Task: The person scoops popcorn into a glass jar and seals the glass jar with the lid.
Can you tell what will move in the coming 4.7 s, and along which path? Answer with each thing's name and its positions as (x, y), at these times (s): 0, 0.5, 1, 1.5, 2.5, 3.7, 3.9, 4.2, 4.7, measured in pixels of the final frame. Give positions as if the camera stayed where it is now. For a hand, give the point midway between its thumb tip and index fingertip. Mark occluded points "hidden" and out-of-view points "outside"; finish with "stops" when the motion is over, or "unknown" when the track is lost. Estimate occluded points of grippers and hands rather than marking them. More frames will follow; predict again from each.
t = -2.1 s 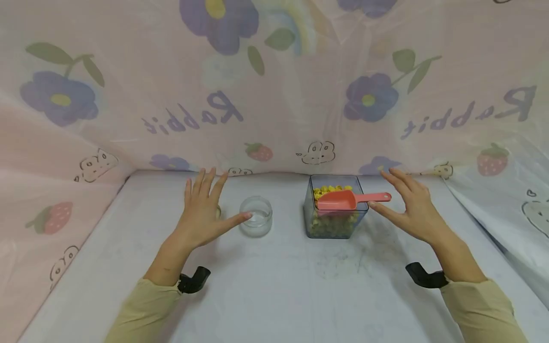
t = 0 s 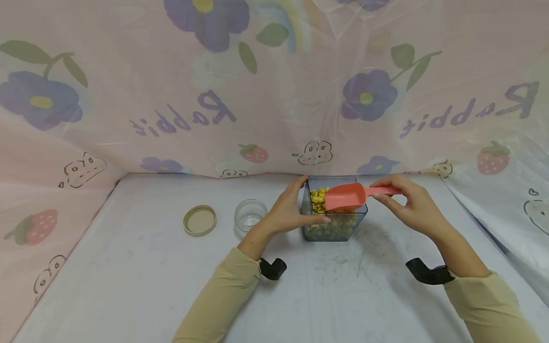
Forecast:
pink plastic scoop: (355, 195) (358, 188) (360, 184) (360, 182) (346, 192) (341, 196) (340, 196) (343, 193) (345, 190)
right hand: (376, 195) (381, 188) (382, 182) (376, 179) (363, 187) (356, 193) (357, 193) (361, 193) (367, 191)

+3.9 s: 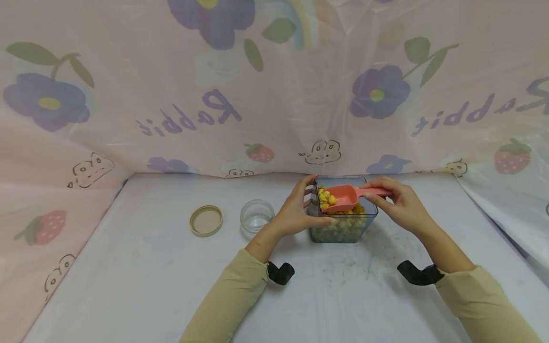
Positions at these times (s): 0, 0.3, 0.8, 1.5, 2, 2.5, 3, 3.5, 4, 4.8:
pink plastic scoop: (349, 196) (352, 193) (354, 190) (351, 189) (339, 185) (318, 183) (298, 187) (285, 191) (283, 195) (282, 199)
left hand: (328, 197) (328, 197) (329, 197) (324, 197) (290, 196) (264, 206) (254, 211) (254, 214) stops
right hand: (367, 194) (371, 193) (377, 191) (374, 188) (363, 184) (342, 184) (320, 186) (305, 189) (302, 192) (299, 196)

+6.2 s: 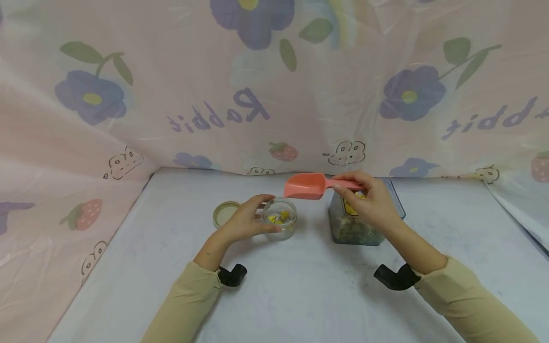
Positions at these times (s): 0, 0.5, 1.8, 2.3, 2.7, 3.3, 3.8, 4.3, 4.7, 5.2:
pink plastic scoop: (316, 186) (333, 181) (395, 189) (397, 194) (399, 195) (400, 193) (399, 192) (397, 192) (394, 194) (381, 204)
left hand: (279, 214) (288, 203) (345, 197) (351, 197) stops
right hand: (337, 185) (358, 182) (423, 193) (423, 194) (422, 193) (419, 189) (416, 188) (412, 187) (406, 188) (396, 200)

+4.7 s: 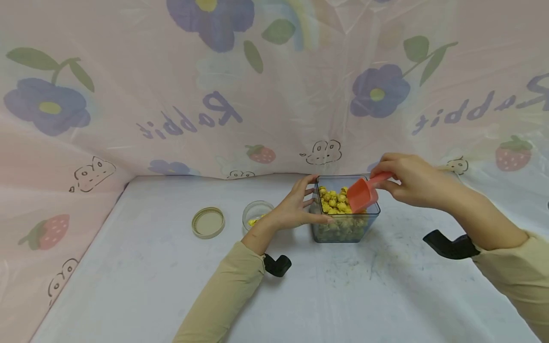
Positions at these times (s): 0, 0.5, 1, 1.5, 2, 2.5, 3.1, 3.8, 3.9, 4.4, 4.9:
pink plastic scoop: (367, 191) (356, 201) (350, 204) (351, 203) (353, 198) (353, 193) (354, 190) (344, 185) (342, 186) (325, 184) (307, 185)
right hand: (379, 184) (370, 197) (364, 199) (367, 201) (374, 196) (372, 193) (374, 190) (366, 185) (363, 184) (348, 183) (328, 182)

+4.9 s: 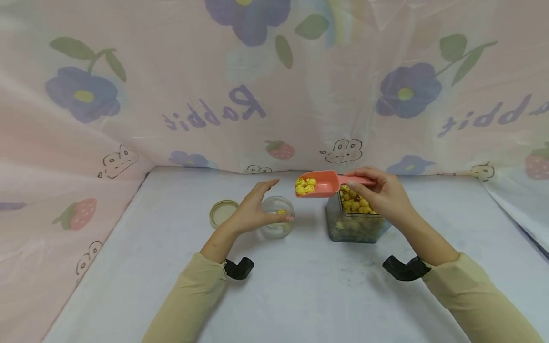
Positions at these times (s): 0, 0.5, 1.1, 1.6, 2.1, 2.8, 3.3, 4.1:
pink plastic scoop: (329, 183) (315, 185) (309, 190) (306, 193) (310, 193) (329, 183) (348, 179) (378, 182)
left hand: (287, 198) (281, 207) (280, 212) unknown
right hand: (350, 181) (336, 182) (327, 187) (323, 189) (327, 189) (350, 180) (371, 178) (403, 181)

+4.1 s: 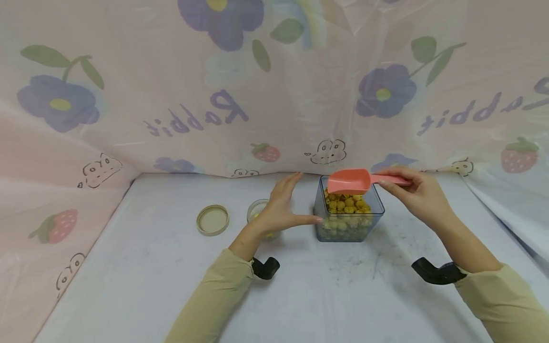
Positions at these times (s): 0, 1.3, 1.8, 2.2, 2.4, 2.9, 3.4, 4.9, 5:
pink plastic scoop: (360, 181) (376, 180) (370, 181) (351, 187) (351, 189) (354, 192) (360, 188) (348, 181) (344, 181)
left hand: (313, 196) (335, 195) (335, 195) (335, 196) (335, 196) (334, 196) (334, 195) (304, 196) (299, 196)
right hand: (384, 180) (397, 178) (386, 180) (366, 185) (367, 186) (372, 188) (378, 188) (370, 180) (366, 179)

